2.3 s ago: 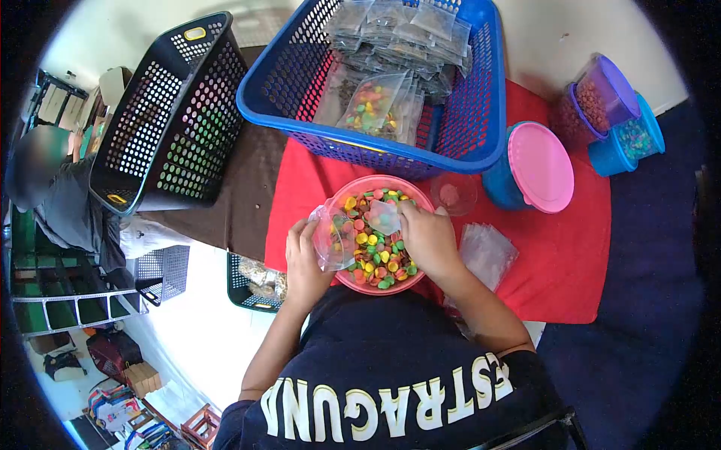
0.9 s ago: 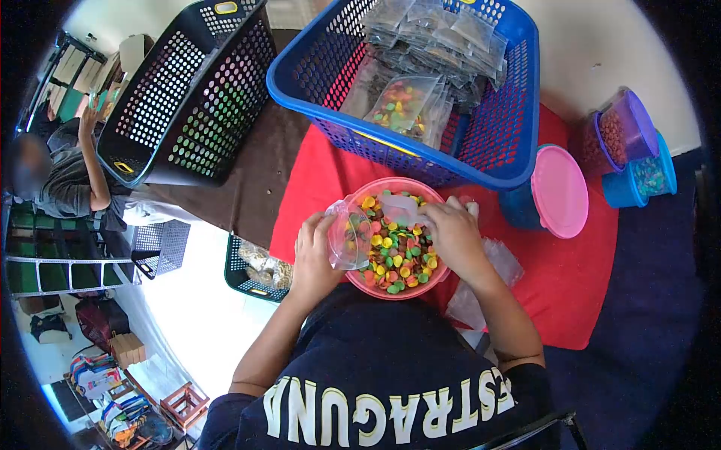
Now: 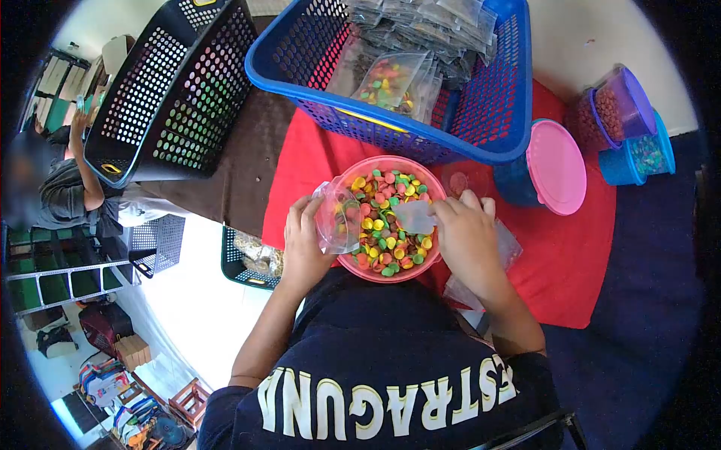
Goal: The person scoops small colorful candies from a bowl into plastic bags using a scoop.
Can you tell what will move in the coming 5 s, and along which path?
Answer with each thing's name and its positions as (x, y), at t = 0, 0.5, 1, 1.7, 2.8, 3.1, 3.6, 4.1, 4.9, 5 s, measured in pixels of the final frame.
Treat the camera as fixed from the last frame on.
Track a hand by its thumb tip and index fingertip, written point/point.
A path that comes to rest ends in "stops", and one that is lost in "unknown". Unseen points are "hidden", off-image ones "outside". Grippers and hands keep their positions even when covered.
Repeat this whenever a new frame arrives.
translucent plastic scoop: (416, 217) (420, 218) (411, 222) (396, 229) (403, 233) (391, 236) (406, 232) (406, 224) stops
right hand: (441, 221)/(437, 211) (445, 223)/(439, 213) (436, 225)/(430, 214) (424, 227)/(423, 222) (429, 229)/(430, 226) (416, 233)/(419, 229) (431, 227)/(435, 223) (427, 223)/(431, 216) stops

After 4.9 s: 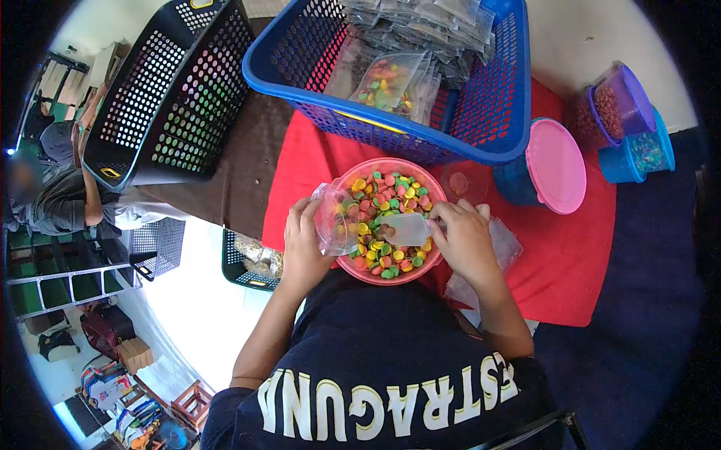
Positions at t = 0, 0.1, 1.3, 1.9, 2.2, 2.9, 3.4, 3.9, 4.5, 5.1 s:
translucent plastic scoop: (406, 229) (401, 229) (404, 227) (415, 225) (402, 243) (402, 224) (401, 226) (410, 223) (370, 212) (360, 218)
clear plastic bag with funnel: (336, 220) (335, 220) (334, 220) (336, 220) (335, 219) (332, 220) (331, 201) (328, 181) (307, 172) (305, 172)
left hand: (341, 240)/(318, 198) (341, 240)/(318, 198) (342, 237)/(316, 198) (340, 242)/(317, 197) (339, 240)/(317, 196) (336, 231)/(316, 193) (337, 220)/(322, 172) (330, 204)/(324, 153) (312, 194)/(297, 144) (312, 189)/(298, 144)
right hand: (428, 225)/(434, 219) (426, 225)/(431, 219) (431, 224)/(436, 218) (437, 226)/(442, 220) (424, 246)/(430, 237) (418, 227)/(424, 219) (420, 232)/(428, 230) (421, 243)/(432, 240) (386, 227)/(396, 226) (388, 227)/(387, 226)

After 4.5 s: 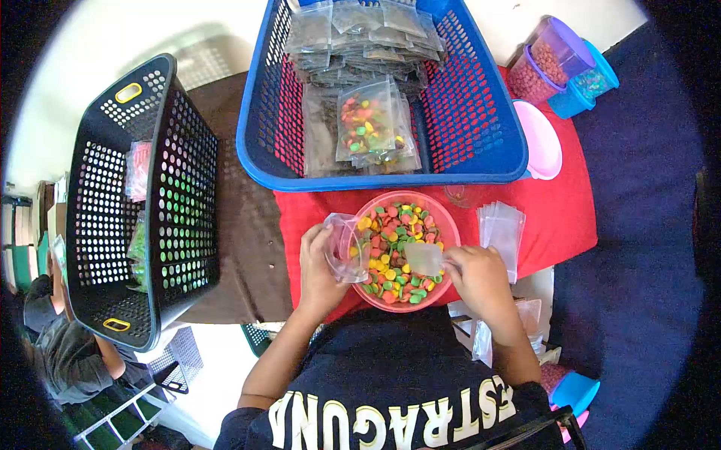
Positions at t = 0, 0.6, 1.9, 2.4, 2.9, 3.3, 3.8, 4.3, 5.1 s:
translucent plastic scoop: (425, 259) (410, 265) (414, 251) (398, 250) (401, 258) (416, 254) (423, 250) (431, 246) (386, 242)
clear plastic bag with funnel: (347, 247) (343, 247) (335, 242) stops
right hand: (445, 265)/(452, 260) (439, 262)/(437, 261) (439, 255)/(442, 251) (416, 254)/(420, 248) (419, 256)/(426, 262) (437, 253)/(442, 262) (441, 251)/(447, 255) (450, 248)/(457, 253) (402, 244)/(411, 246)

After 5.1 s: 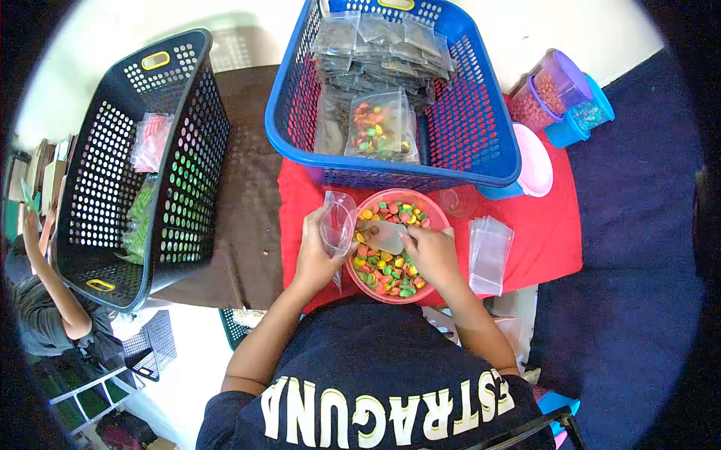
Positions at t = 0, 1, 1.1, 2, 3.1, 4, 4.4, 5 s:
translucent plastic scoop: (385, 235) (405, 236) (406, 232) (391, 232) (382, 215) (383, 239) (379, 243) (376, 257)
clear plastic bag with funnel: (337, 226) (336, 225) (337, 226) (336, 226) (335, 224) (335, 225) (327, 240) (329, 241)
left hand: (354, 247)/(324, 205) (356, 247)/(323, 205) (356, 247)/(323, 205) (356, 247)/(322, 205) (355, 245)/(324, 202) (356, 246)/(324, 204) (348, 261)/(314, 217) (348, 262)/(316, 219)
right hand: (400, 237)/(408, 241) (425, 235)/(430, 238) (426, 232)/(431, 235) (409, 230)/(412, 222) (403, 216)/(402, 210) (403, 237)/(407, 236) (398, 242)/(403, 240) (395, 252)/(402, 252)

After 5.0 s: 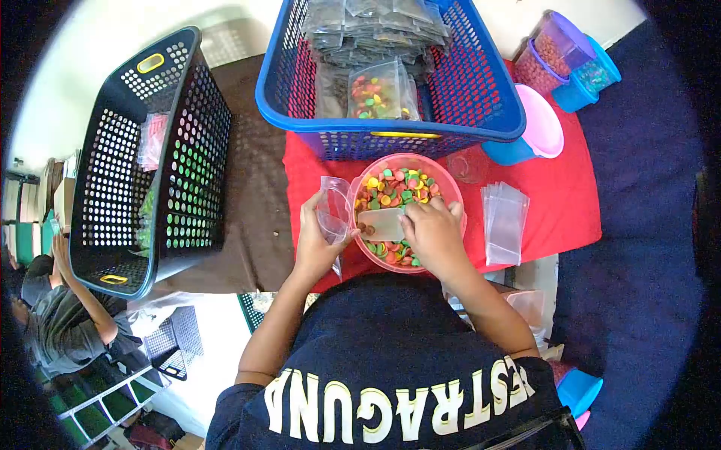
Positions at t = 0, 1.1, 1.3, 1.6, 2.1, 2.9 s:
translucent plastic scoop: (382, 224) (380, 209) (387, 205) (381, 213) (393, 216) (391, 202)
left hand: (355, 233)/(319, 190) (342, 225)/(317, 185) (344, 224)/(319, 182) (345, 223)/(318, 182) (346, 234)/(317, 194) (347, 241)/(318, 197)
right hand: (401, 218)/(409, 217) (401, 202)/(408, 202) (402, 197)/(409, 197) (400, 205)/(409, 208) (411, 209)/(416, 209) (404, 195)/(405, 192)

